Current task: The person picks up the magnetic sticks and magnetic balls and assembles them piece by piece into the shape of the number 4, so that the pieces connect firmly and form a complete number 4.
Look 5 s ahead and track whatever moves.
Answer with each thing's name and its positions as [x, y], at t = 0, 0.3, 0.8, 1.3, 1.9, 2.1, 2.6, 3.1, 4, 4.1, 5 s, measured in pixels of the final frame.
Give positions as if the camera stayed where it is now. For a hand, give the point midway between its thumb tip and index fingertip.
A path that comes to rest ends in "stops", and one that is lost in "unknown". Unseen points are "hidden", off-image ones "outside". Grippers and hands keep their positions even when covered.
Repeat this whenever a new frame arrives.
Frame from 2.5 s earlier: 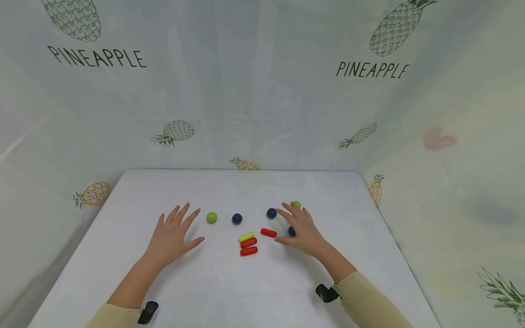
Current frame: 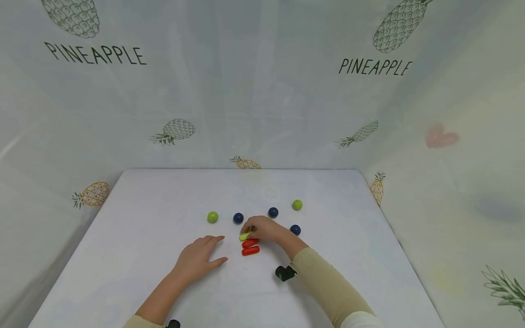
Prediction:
lime green magnetic stick: [246, 236] [246, 235] [245, 233] [241, 231] [235, 230] [233, 230] [226, 230] [221, 230] [216, 229] [215, 229] [211, 230]
left hand: [224, 253] [223, 251] [221, 245] [217, 234] [211, 221] [210, 217] [212, 215] [216, 217] [211, 214] stops
right hand: [244, 240] [244, 239] [242, 237] [238, 234] [231, 231] [229, 230] [223, 230] [217, 229] [213, 227] [213, 227] [209, 230]

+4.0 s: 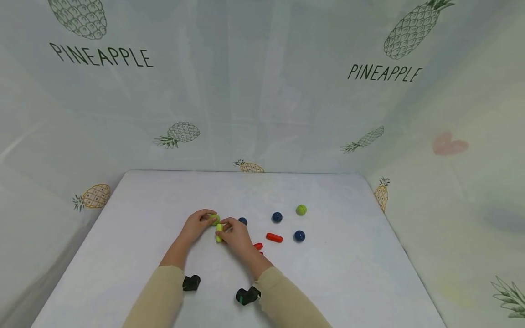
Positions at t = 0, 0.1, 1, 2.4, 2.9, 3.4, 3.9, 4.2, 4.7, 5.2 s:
right hand: [217, 232] [216, 232] [213, 235] [213, 234] [217, 233] [230, 223] [247, 216] [255, 212] [269, 208] [284, 204]

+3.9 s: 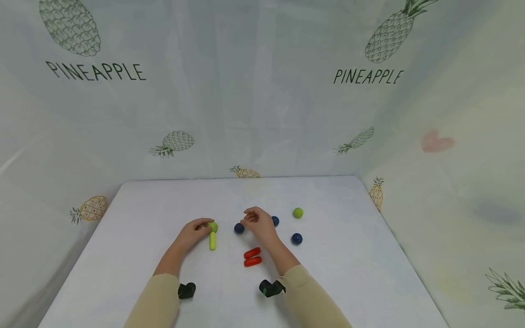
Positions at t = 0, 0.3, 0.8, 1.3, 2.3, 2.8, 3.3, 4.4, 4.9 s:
green magnetic ball: [298, 212] [298, 212] [298, 212] [298, 212] [299, 211] [297, 212] [297, 212] [290, 210] [284, 211]
right hand: [242, 220] [250, 216] [264, 211] [279, 207] [295, 211] [297, 213] [298, 214] [290, 212] [283, 213]

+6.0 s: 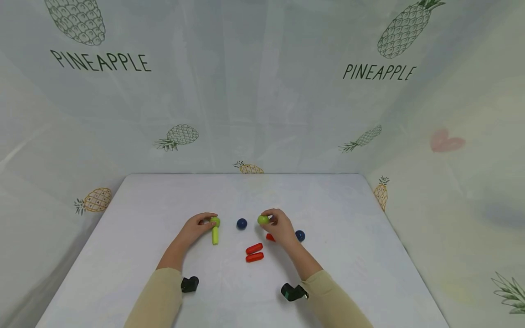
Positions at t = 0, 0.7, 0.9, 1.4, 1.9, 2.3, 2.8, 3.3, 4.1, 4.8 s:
green magnetic ball: [263, 220] [250, 229] [248, 231] [237, 238] [227, 244] [224, 248] [221, 248] [218, 248] stops
right hand: [262, 223] [248, 234] [246, 235] [234, 240] [224, 248] [222, 252] [218, 253] [215, 253] stops

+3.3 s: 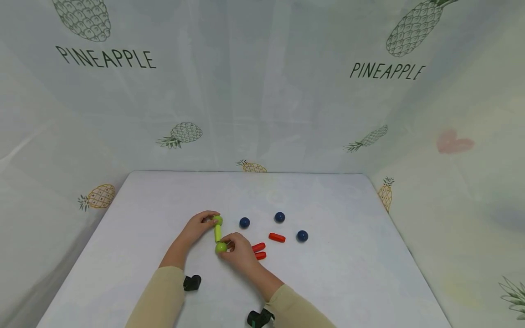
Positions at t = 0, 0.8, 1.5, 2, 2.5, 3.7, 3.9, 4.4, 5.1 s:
left hand: [217, 220] [217, 219] [217, 219] [217, 218] [214, 219] [213, 237] [213, 240] [214, 247] [214, 248]
right hand: [218, 252] [217, 250] [216, 250] [216, 250] [217, 247] [247, 237] [253, 236] [265, 236] [275, 238]

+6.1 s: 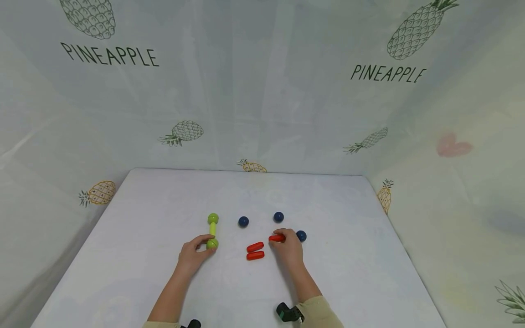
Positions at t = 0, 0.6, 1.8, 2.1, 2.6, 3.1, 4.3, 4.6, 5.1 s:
red magnetic stick: [276, 238] [275, 238] [261, 234] [254, 235] [243, 239] [235, 242] [226, 247] stops
right hand: [273, 241] [273, 243] [257, 239] [251, 240] [239, 244] [231, 248] [224, 254] stops

